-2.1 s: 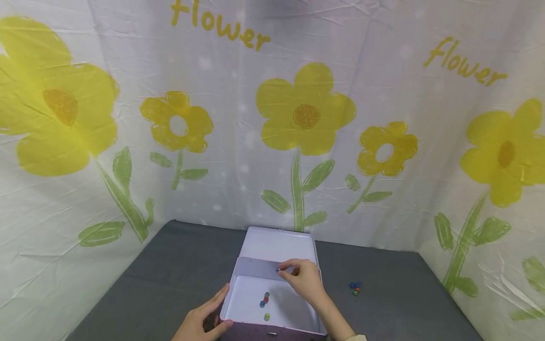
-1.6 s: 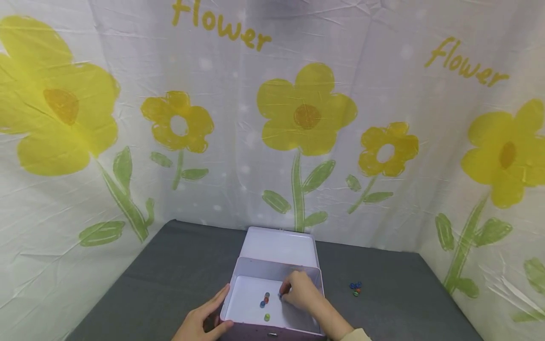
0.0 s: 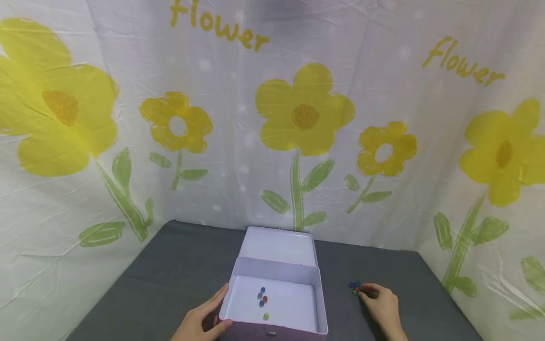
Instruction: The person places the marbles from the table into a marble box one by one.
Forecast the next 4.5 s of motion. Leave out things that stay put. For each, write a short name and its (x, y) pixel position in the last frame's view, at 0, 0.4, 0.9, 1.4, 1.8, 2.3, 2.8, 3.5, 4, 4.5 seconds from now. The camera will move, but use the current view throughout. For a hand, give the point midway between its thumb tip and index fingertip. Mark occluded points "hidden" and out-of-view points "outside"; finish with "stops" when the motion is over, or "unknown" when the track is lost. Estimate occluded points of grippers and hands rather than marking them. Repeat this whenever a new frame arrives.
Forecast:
red glass marble: (358, 290) (357, 289) (355, 287) (357, 275) (350, 266) (311, 259) (287, 256) (276, 287) (278, 294) (265, 296)
right hand: (355, 288) (353, 287) (349, 287) (352, 272) (343, 264) (306, 260) (282, 255) (271, 286) (275, 293) (293, 260)

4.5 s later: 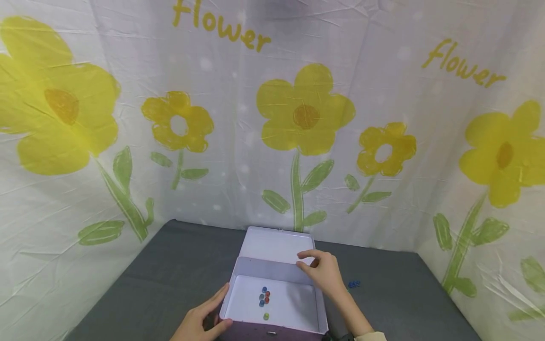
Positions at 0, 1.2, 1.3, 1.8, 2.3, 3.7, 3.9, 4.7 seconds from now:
blue glass marble: (354, 285) (355, 284) (355, 285) (355, 283) (355, 260) (282, 263) (278, 271) (266, 289)
right hand: (293, 260) (349, 281) (349, 281) (349, 281) (349, 261) (277, 264) (273, 274) (279, 279)

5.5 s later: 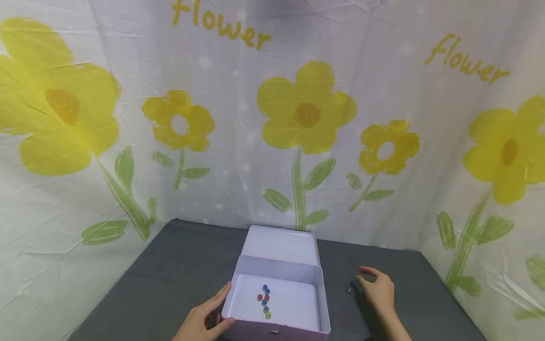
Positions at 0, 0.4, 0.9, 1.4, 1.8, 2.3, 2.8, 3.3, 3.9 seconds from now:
clear blue glass marble: (364, 281) (364, 281) (362, 275) (351, 256) (324, 258) (296, 253) (283, 267) (279, 295) (281, 296)
right hand: (353, 271) (358, 279) (357, 272) (344, 257) (319, 258) (290, 254) (277, 269) (276, 295) (277, 288)

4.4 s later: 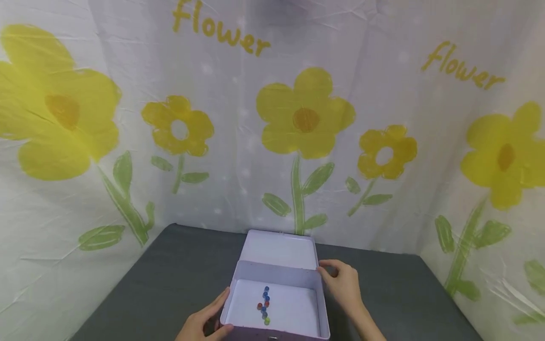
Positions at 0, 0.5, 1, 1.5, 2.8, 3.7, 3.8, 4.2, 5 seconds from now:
green glass marble: hidden (348, 295) (348, 294) (349, 287) (284, 271) (277, 304) (277, 304) (269, 303) (269, 303)
right hand: (313, 266) (341, 283) (344, 293) (344, 285) (278, 270) (274, 302) (274, 303) (275, 289) (343, 278)

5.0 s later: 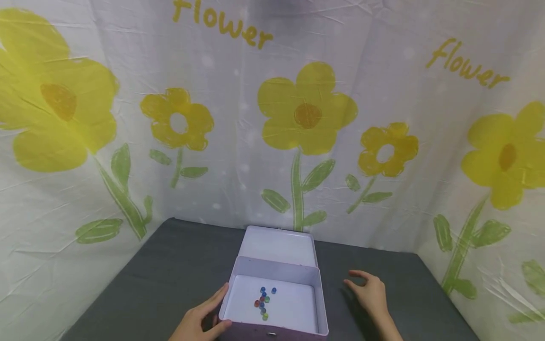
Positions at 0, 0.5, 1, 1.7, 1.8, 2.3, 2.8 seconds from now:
dark blue glass marble: (350, 286) (350, 286) (349, 282) (342, 253) (334, 255) (290, 261) (277, 277)
right hand: (341, 275) (346, 286) (344, 281) (336, 254) (328, 256) (285, 262) (272, 278)

